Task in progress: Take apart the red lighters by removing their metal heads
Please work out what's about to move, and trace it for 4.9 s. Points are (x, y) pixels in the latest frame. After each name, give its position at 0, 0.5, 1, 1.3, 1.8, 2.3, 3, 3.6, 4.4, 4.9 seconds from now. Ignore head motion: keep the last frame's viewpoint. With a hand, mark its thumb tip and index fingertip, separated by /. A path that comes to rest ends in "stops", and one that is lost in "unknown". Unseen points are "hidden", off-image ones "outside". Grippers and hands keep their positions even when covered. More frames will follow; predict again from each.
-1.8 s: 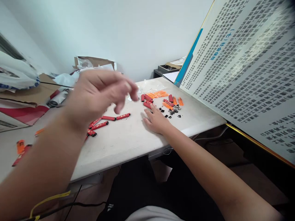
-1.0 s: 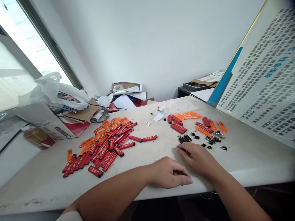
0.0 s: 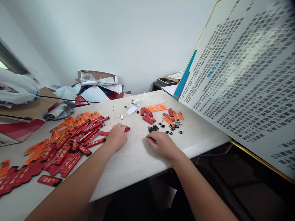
red lighter with black head: (125, 130) (136, 134) (139, 144) stops
left hand: (125, 133)/(128, 128) (138, 138)/(139, 134) (142, 148)/(143, 146) stops

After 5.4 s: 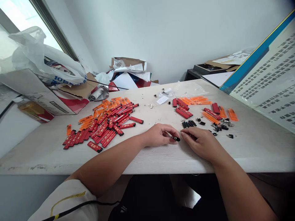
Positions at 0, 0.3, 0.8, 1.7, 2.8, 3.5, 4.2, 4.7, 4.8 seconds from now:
red lighter with black head: (175, 138) (175, 138) (175, 139) (174, 133) (171, 130) stops
left hand: (178, 144)/(179, 139) (178, 144)/(179, 139) (178, 144)/(179, 139) (180, 137)/(178, 135) (179, 131)/(174, 131) stops
right hand: (183, 134)/(181, 136) (183, 134)/(181, 136) (183, 133)/(180, 135) (187, 117)/(184, 118) (184, 114)/(180, 116) (186, 106)/(184, 107) (185, 107)/(181, 108) (180, 110)/(181, 111) (181, 111)/(181, 111)

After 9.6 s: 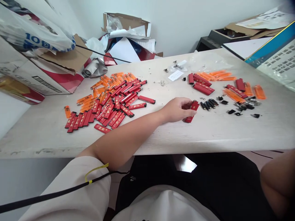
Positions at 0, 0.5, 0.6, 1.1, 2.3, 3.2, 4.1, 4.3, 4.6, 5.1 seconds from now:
red lighter with black head: (192, 110) (185, 98) (179, 99) (187, 92) (177, 95) (177, 98) stops
left hand: (197, 112)/(195, 110) (189, 98)/(189, 94) (188, 95)/(188, 93) (193, 93)/(192, 92) (185, 88)/(183, 95) (183, 90)/(182, 96) (186, 93)/(180, 89) (185, 93)/(180, 90) (185, 93)/(180, 90) (187, 92)/(181, 90)

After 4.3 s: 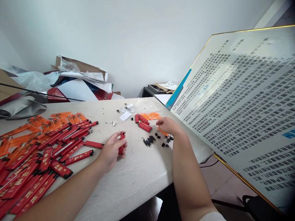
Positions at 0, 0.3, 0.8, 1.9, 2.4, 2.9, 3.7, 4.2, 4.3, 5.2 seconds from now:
red lighter with black head: (122, 144) (122, 143) (122, 143) (136, 177) (121, 149) (119, 145) (118, 145) (118, 145) (118, 145) (130, 166)
red lighter with black head: (94, 144) (94, 144) (94, 144) (96, 146) (119, 137) (136, 121) (143, 118) (144, 117) (144, 117) (110, 145)
left hand: (128, 138)/(126, 134) (128, 138)/(126, 134) (129, 138)/(126, 134) (147, 175)/(132, 180) (131, 143)/(122, 154) (128, 141)/(120, 151) (128, 141)/(121, 151) (128, 141)/(120, 151) (128, 141)/(120, 151) (138, 159)/(130, 170)
right hand: (160, 129)/(156, 126) (161, 132)/(156, 131) (158, 130)/(155, 128) (101, 149)/(105, 146) (125, 138)/(124, 137) (137, 117)/(137, 115) (141, 113)/(144, 118) (140, 116)/(141, 117) (138, 116)/(140, 117) (108, 149)/(111, 148)

